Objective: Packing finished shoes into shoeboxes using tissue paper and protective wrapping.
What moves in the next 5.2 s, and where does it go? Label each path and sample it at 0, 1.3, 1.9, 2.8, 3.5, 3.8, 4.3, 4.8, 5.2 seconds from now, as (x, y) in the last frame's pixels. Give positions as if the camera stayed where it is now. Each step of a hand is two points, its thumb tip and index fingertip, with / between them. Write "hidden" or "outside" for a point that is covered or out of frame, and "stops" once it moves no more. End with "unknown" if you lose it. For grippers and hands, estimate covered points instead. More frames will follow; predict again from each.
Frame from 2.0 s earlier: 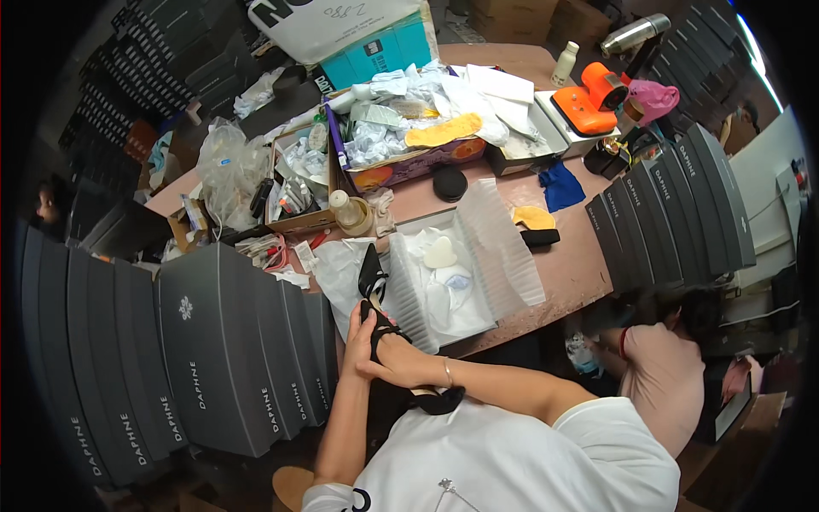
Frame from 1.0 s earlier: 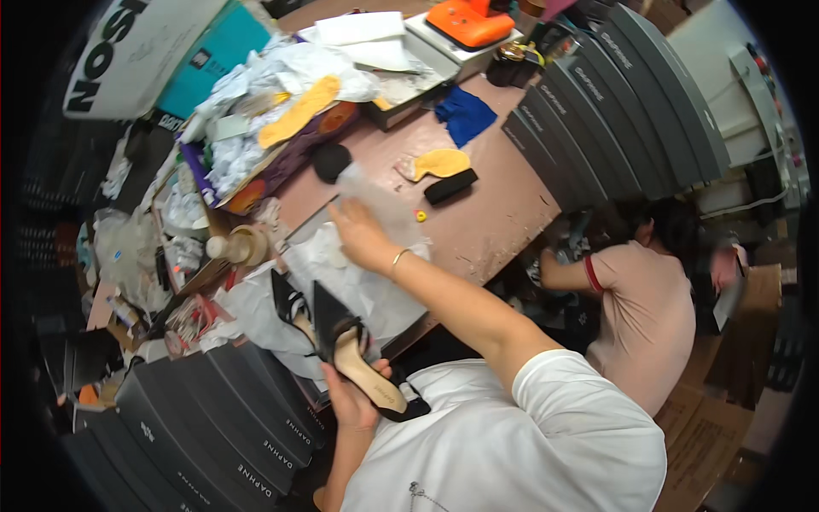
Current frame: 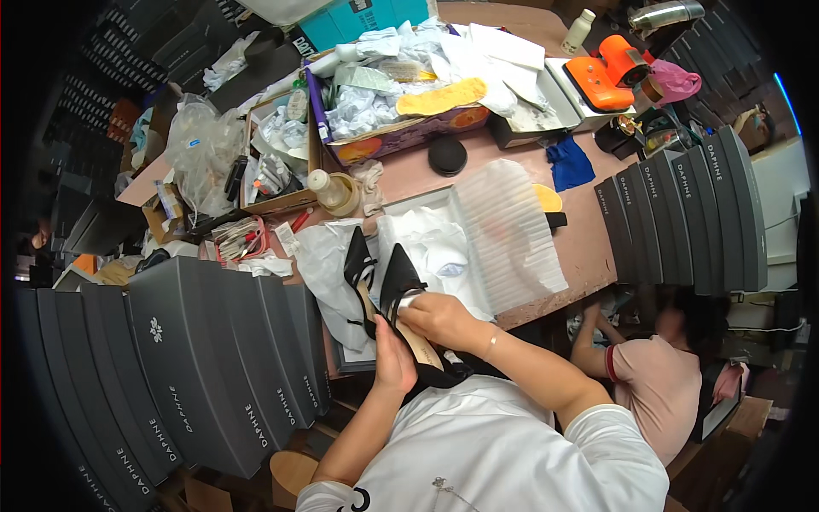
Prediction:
black pointed high-heel shoe: (413, 320) (387, 321) (418, 327) (421, 264) (423, 275) (424, 271) (434, 215) (434, 306) (440, 308)
black pointed high-heel shoe: (362, 282) (362, 282) (362, 282) (366, 285) (360, 297) (365, 296) (310, 278) (377, 335) (386, 337)
white heart-shaped toe insert: (409, 301) (385, 311) hidden hidden hidden hidden hidden hidden hidden
crumpled tissue wad: (450, 270) (435, 256) (416, 312) (419, 260) (417, 261) (419, 261) hidden hidden hidden
left hand: (375, 314)/(404, 299) (367, 330)/(394, 324) (396, 324)/(434, 334) (368, 301)/(356, 295) (354, 313)/(360, 307) (368, 321)/(376, 305) (344, 296)/(338, 278) (393, 346)/(406, 334) (393, 333)/(409, 326)
right hand: (410, 325)/(405, 316) (443, 263)/(437, 250) (419, 332)/(430, 268) (418, 292)/(416, 277) (449, 258)/(437, 244) (443, 300)/(426, 296) (439, 264)/(439, 249) (438, 329)/(422, 314) (444, 317)/(428, 308)

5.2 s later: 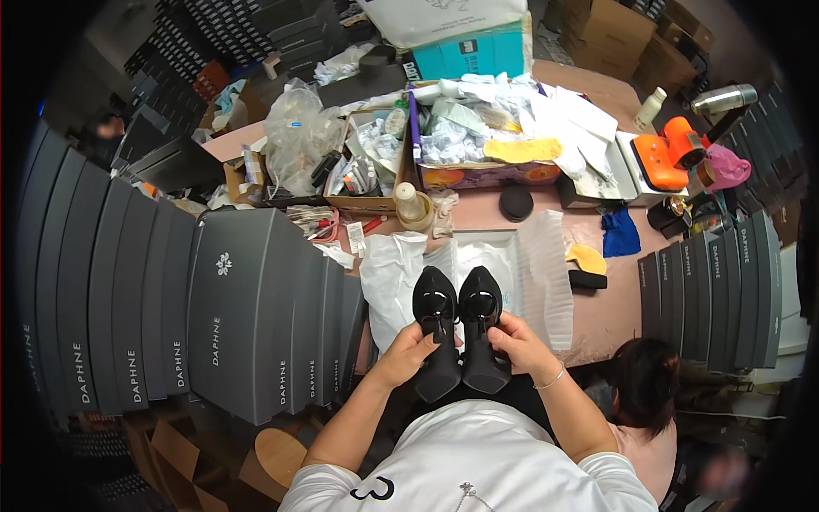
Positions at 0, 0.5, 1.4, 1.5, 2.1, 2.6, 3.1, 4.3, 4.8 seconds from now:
black pointed high-heel shoe: (481, 328) (486, 328) (477, 282) (477, 282) (477, 282) (477, 282) (477, 282) (412, 332) (414, 339)
black pointed high-heel shoe: (436, 332) (453, 324) (476, 309) (477, 303) (458, 305) (429, 340) (415, 317) (443, 306) (443, 306)
black polishing pad: (587, 279) (587, 279) (568, 290) (566, 287) (485, 241) (450, 325) (501, 321) (510, 316) (523, 320)
left hand: (440, 333)/(453, 333) (458, 324)/(465, 327) (487, 321)/(485, 314) (490, 316)/(486, 309) (472, 323)/(469, 313) (441, 340)/(440, 326) (417, 318)/(405, 305) (408, 308)/(420, 307) (413, 307)/(421, 300)
right hand: (486, 331)/(473, 322) (501, 321)/(484, 319) (573, 300)/(573, 287) (566, 301)/(571, 287) (508, 259)/(485, 242) (449, 340)/(430, 312) (502, 335)/(499, 313) (495, 314)/(497, 298) (503, 318)/(508, 296)

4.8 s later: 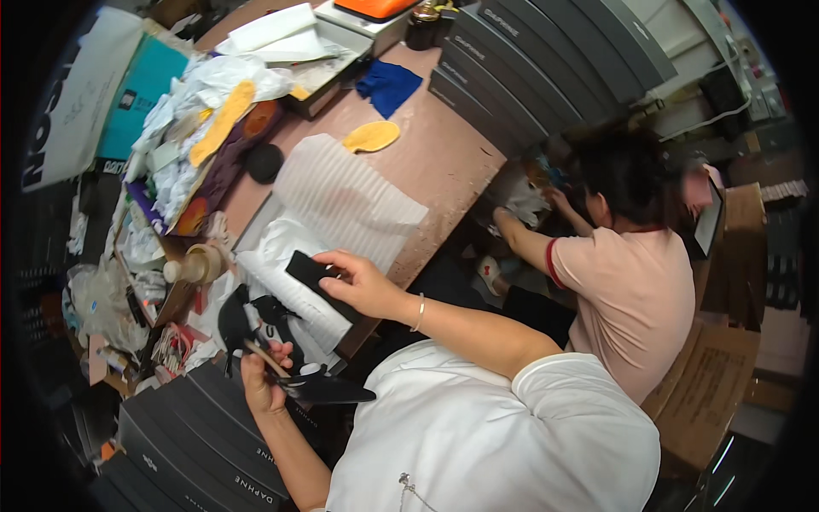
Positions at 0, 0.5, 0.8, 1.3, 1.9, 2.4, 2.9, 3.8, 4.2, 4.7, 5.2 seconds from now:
black pointed high-heel shoe: (282, 371) (273, 346) (281, 349) (282, 329) (345, 293) (316, 332) (309, 333) (282, 362) (319, 249) (369, 221) (369, 356)
black pointed high-heel shoe: (275, 323) hidden hidden hidden (281, 336) (276, 371) (270, 369) (230, 343) stops
crumpled tissue wad: (310, 371) hidden hidden hidden hidden hidden hidden (261, 348) hidden hidden hidden
black polishing pad: (321, 284) (338, 314) (281, 326) (351, 118) (379, 112) stops
white translucent shoe bag: (288, 246) (288, 246) (288, 246) (288, 246) (288, 246) (288, 246) (288, 246) (288, 246) (288, 246) (229, 252) (303, 315)
left hand: (252, 352)/(260, 333) (297, 352)/(259, 332) (291, 337)/(269, 328) (259, 332)/(246, 315) (304, 348)/(283, 339) (281, 372)/(283, 341) (278, 371)/(280, 344) (248, 367)/(265, 340) (256, 277)/(250, 269) (210, 246)/(209, 251) (314, 377)/(313, 387)
right hand: (323, 284)/(312, 261) (363, 317)/(338, 317) (317, 331)/(282, 332) (358, 138)/(347, 119) (367, 328)/(355, 312) (348, 356)/(321, 343) (343, 357)/(316, 346) (335, 358)/(307, 319) (377, 301)/(344, 258) (477, 299)/(396, 246) (405, 363)/(370, 341)

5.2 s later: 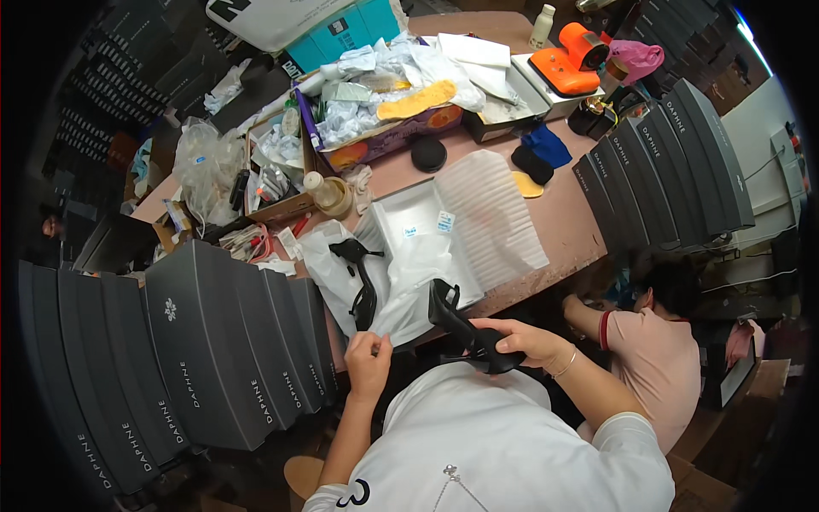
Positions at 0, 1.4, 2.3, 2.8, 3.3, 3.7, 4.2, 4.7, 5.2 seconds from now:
black pointed high-heel shoe: (467, 333) (432, 246) (463, 235) (404, 261) stops
black pointed high-heel shoe: (362, 282) (362, 282) (362, 282) (360, 275) (424, 306) (427, 287) (375, 331) (391, 312) (375, 287)
white translucent shoe bag: (412, 282) (436, 249) (459, 235) (407, 263) stops
white translucent shoe bag: (337, 273) (337, 273) (337, 273) (337, 273) (340, 282) (342, 274) (297, 306) (335, 310) (303, 295)
left hand: (385, 339)/(379, 346) (493, 342)/(515, 318) (423, 322)/(409, 298) (377, 315)/(363, 304) (345, 261)/(320, 240) (341, 262)/(342, 275) (326, 327)/(321, 300) (331, 365)/(331, 346) (309, 333)/(301, 293)
right hand: (499, 347)/(462, 327) (422, 246)/(426, 219) (445, 252)/(437, 245) (435, 281)/(430, 249) (476, 313)/(447, 308) (512, 297)/(467, 292) (432, 320)/(404, 319) (424, 285)/(410, 294) (419, 249)/(387, 271)

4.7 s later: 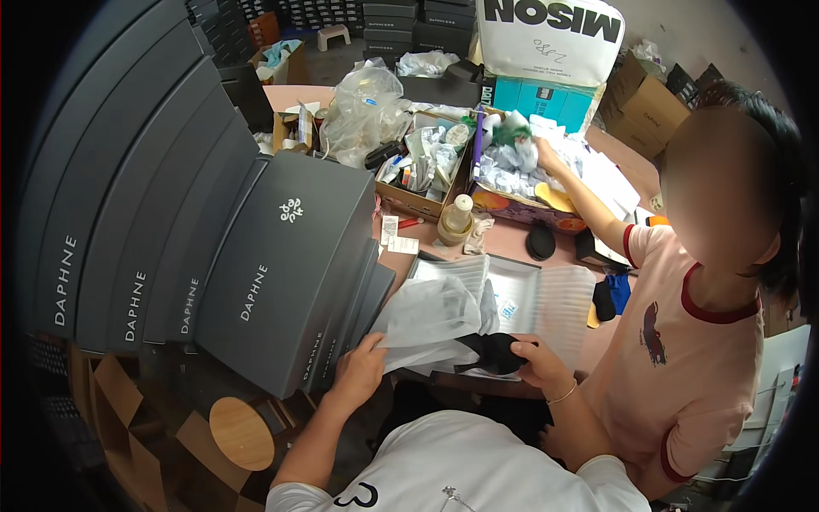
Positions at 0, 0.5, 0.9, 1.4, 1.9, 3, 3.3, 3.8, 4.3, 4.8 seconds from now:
black pointed high-heel shoe: (471, 351) (468, 323) (479, 325) (454, 313) (469, 314) (452, 355) (517, 335) (542, 350) (516, 341) (530, 319)
white translucent shoe bag: (429, 320) (442, 296) (445, 294) (447, 308) (469, 321) (443, 366) (504, 348) (531, 363) (513, 357) (521, 333)
left hand: (378, 359)/(390, 344) (399, 325)/(418, 289) (431, 330)/(451, 295) (459, 366)/(488, 336) (511, 424)/(546, 396) (434, 335)/(425, 299) (444, 346)/(426, 322) (471, 334)/(485, 330) (528, 348)/(533, 331) (506, 327)/(509, 318)
right hand: (513, 347)/(490, 345) (522, 317)/(485, 317) (528, 320)/(498, 315) (500, 335)/(477, 322) (455, 317)/(460, 299) (462, 364)/(447, 349) (516, 345)/(508, 335) (553, 353)/(535, 342) (526, 349)/(525, 325) (533, 318)/(531, 308)

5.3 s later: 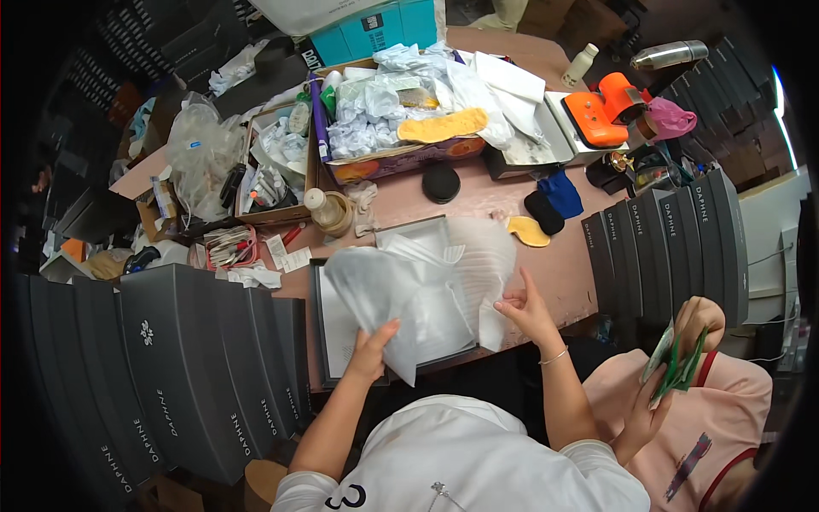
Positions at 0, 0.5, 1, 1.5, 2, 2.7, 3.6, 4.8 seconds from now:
black pointed high-heel shoe: (390, 297) (421, 272) hidden hidden hidden hidden hidden hidden
white translucent shoe bag: (394, 305) (422, 278) hidden hidden hidden hidden hidden hidden
white ribbed wrapping sheet: (486, 275) (482, 282) (423, 302) (422, 299) hidden hidden hidden hidden
gray DAPHNE shoebox lid: (343, 325) (343, 325) (347, 322) (351, 326) (420, 292) (466, 278) (768, 185) (757, 224)
gray shoebox base: (422, 285) (422, 285) (422, 285) (422, 285) (421, 298) (505, 292) (753, 186) (734, 227)
left hand: (395, 322)/(396, 304) (444, 278)/(433, 277) (383, 332)/(365, 320) (366, 396)/(366, 380) (395, 315)/(384, 309) (416, 315)/(439, 307) (737, 188)/(720, 167) (409, 365)/(417, 337)
right hand: (498, 302)/(525, 263) (500, 306)/(489, 302) (439, 325)/(446, 286) (436, 310)/(438, 275) (443, 279)/(450, 269) (612, 310)/(621, 267) (748, 324)/(779, 314) (756, 256)/(766, 226)

